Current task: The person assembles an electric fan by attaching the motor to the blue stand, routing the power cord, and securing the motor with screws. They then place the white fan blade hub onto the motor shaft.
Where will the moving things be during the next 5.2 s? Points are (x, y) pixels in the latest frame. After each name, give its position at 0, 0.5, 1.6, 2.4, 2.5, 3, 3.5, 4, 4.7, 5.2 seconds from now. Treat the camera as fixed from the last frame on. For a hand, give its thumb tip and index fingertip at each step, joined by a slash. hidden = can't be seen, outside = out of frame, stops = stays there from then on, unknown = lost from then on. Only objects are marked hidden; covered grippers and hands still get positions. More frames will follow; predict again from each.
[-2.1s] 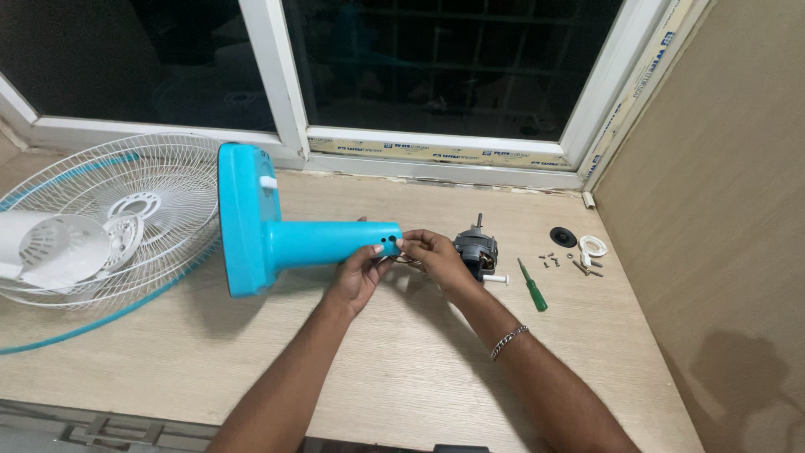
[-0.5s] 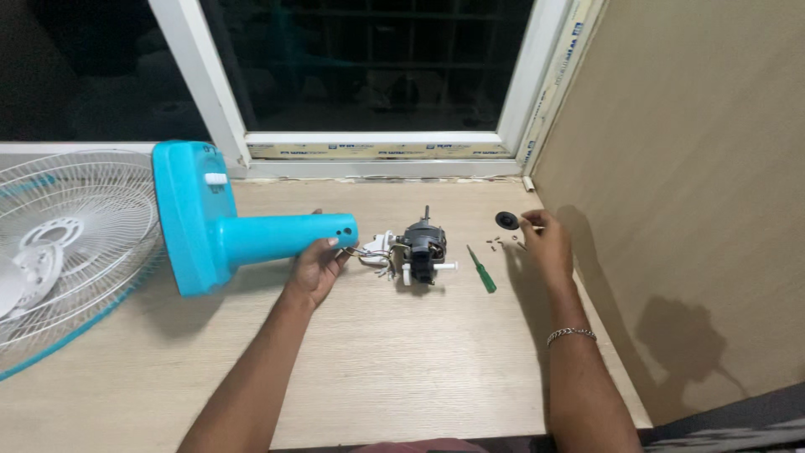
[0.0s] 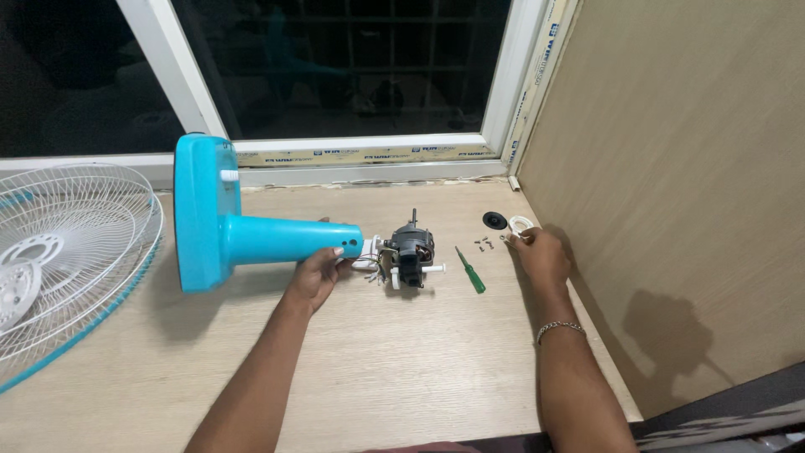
blue fan stand: (241, 233) (241, 233) (251, 240) (257, 242) (257, 242) (247, 244) (246, 246) (246, 243) (241, 240) (241, 238)
white wing knob: (518, 235) (533, 207) (361, 231) (356, 247) (357, 246) (353, 248) (353, 248) (353, 248) (350, 248) (346, 246)
right hand: (511, 237)/(525, 238) (531, 208)/(532, 209) (361, 242)/(360, 222) (356, 256)/(357, 239) (356, 256)/(357, 238) (600, 318)/(499, 260) (719, 434)/(628, 377) (548, 331)/(509, 341) (350, 270)/(337, 242) (364, 253)/(345, 234)

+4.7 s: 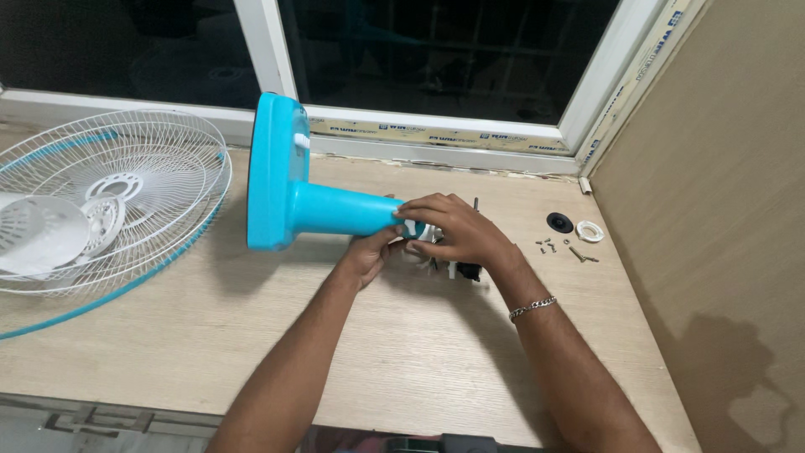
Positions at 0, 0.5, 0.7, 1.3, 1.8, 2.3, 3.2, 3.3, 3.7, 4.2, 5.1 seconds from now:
blue fan stand: (306, 203) (308, 201) (309, 201) (314, 204) (308, 198) (311, 201) (287, 202) (291, 200) (290, 197) (296, 200) (303, 199)
fan motor with white bracket: (468, 264) (468, 264) (468, 264) (468, 264) (468, 264) (468, 264) (469, 241) (470, 240) (470, 243) (483, 233) (469, 239)
left hand: (398, 228)/(391, 200) (391, 226)/(391, 198) (398, 227)/(392, 199) (404, 229)/(392, 199) (394, 224)/(391, 199) (397, 226)/(393, 200) (376, 222)/(371, 196) (377, 222)/(372, 196) (377, 224)/(372, 195) (383, 227)/(378, 197) (392, 234)/(388, 202)
right hand: (411, 248)/(401, 218) (426, 234)/(410, 212) (415, 238)/(422, 227) (408, 233)/(418, 233) (407, 241)/(406, 223) (398, 241)/(402, 213) (456, 223)/(483, 199) (458, 227)/(482, 200) (461, 234)/(470, 216) (476, 227)/(489, 209) (466, 235)/(474, 218)

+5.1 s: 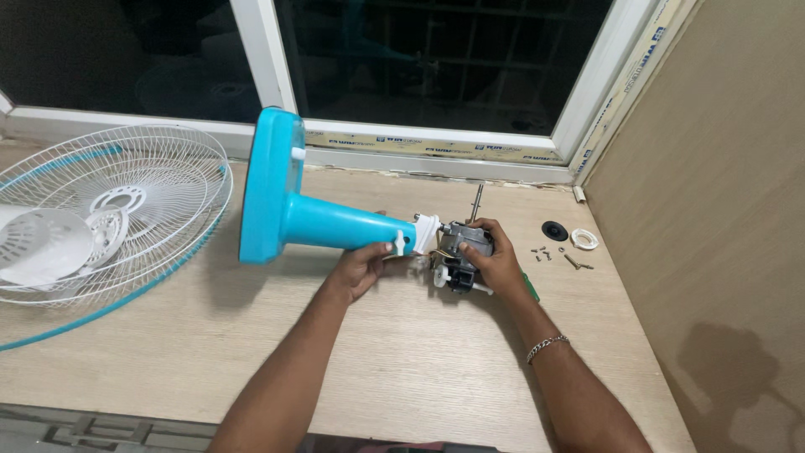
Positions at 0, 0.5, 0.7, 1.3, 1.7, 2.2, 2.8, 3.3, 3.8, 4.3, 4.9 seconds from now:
long metal bolt: (586, 266) (586, 266) (586, 266) (586, 266) (586, 266) hidden hidden (566, 241) (500, 256) (490, 255) (490, 221)
right hand: (462, 247)/(469, 230) (458, 249)/(466, 231) (461, 247)/(466, 229) (462, 251)/(474, 225) (500, 225)/(503, 222) (564, 263)/(581, 263) (563, 261)/(572, 264) (567, 241)/(570, 242) (550, 247)/(560, 244) (494, 260)/(492, 253) (493, 226)/(495, 222)

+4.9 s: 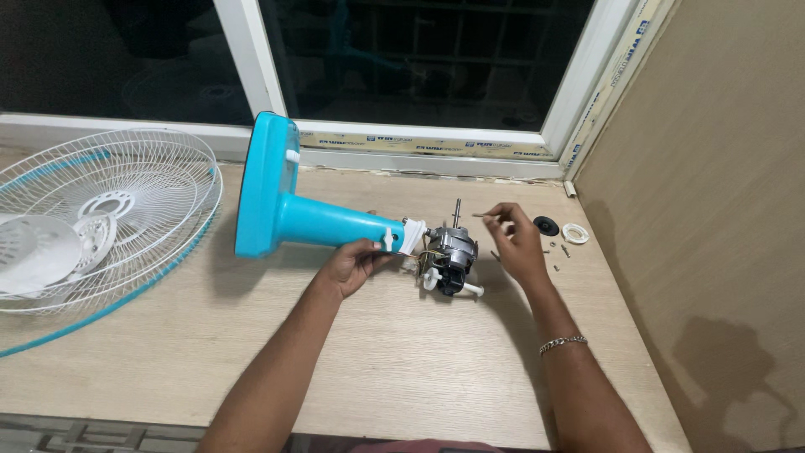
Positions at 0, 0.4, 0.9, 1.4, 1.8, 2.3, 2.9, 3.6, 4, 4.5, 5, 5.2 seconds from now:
blue fan stand: (294, 214) (296, 212) (297, 211) (298, 210) (298, 209) (297, 208) (302, 209) (309, 204) (311, 206) (311, 211) (306, 209) (304, 210)
fan motor with white bracket: (452, 257) (452, 257) (452, 257) (452, 257) (452, 257) (452, 257) (463, 248) (450, 264) (444, 267) (443, 269) (436, 269) (435, 271)
long metal bolt: (482, 216) (401, 242) hidden hidden hidden hidden hidden hidden hidden hidden hidden hidden
left hand: (376, 244)/(378, 217) (376, 243)/(376, 216) (377, 245)/(378, 215) (377, 243)/(377, 216) (377, 243)/(379, 216) (378, 245)/(377, 216) (380, 248)/(382, 218) (378, 247)/(382, 221) (378, 238)/(386, 235) (380, 243)/(382, 235) (415, 264)/(402, 235) (418, 261)/(400, 231)
right hand: (485, 221)/(487, 217) (406, 251)/(409, 243) (399, 249)/(402, 243) (401, 252)/(402, 243) (398, 249)/(401, 242) (397, 247)/(400, 239) (401, 245)/(406, 229) (403, 250)/(410, 228) (400, 243)/(417, 229) (398, 241)/(401, 221) (396, 232)/(396, 203) (399, 232)/(398, 207)

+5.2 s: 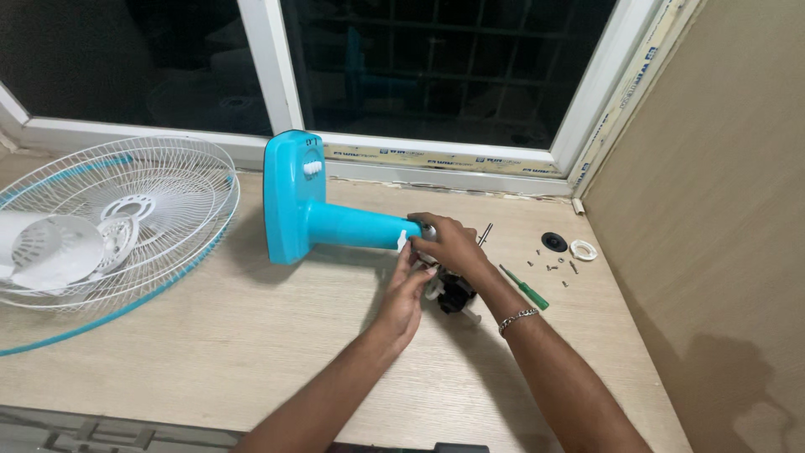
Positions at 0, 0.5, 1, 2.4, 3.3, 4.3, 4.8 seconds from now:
blue fan stand: (320, 219) (322, 218) (327, 211) (313, 212) (304, 228) (308, 222) (309, 221)
fan motor with white bracket: (455, 281) (460, 282) (462, 280) (447, 274) (460, 254) stops
left hand: (430, 272)/(412, 242) (436, 265)/(411, 241) (450, 258)/(414, 238) (435, 253)/(410, 227) (388, 234)/(419, 243) (399, 232)/(412, 233) (401, 237)/(414, 233)
right hand: (412, 243)/(411, 219) (418, 240)/(415, 218) (428, 246)/(426, 214) (418, 253)/(421, 220) (420, 271)/(406, 242) (553, 248)/(554, 240) (565, 260)/(561, 257)

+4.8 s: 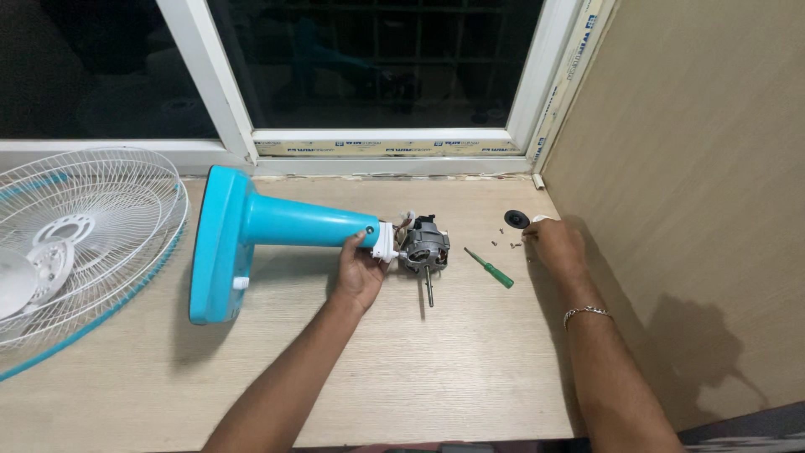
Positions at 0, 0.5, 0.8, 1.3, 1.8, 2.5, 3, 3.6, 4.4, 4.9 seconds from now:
small metal nut: hidden (486, 216) (400, 229) hidden hidden hidden hidden hidden hidden hidden
left hand: (361, 233)/(376, 227) (351, 231)/(378, 229) (352, 233)/(377, 231) (348, 232)/(385, 241) (348, 234)/(378, 234) (348, 233)/(375, 234) (345, 235)/(373, 232) (340, 234)/(377, 232) stops
right hand: (528, 237)/(525, 235) (487, 219)/(489, 215) (408, 232)/(407, 224) (366, 311)/(356, 303) outside (389, 257)/(392, 242) (383, 259)/(385, 248) stops

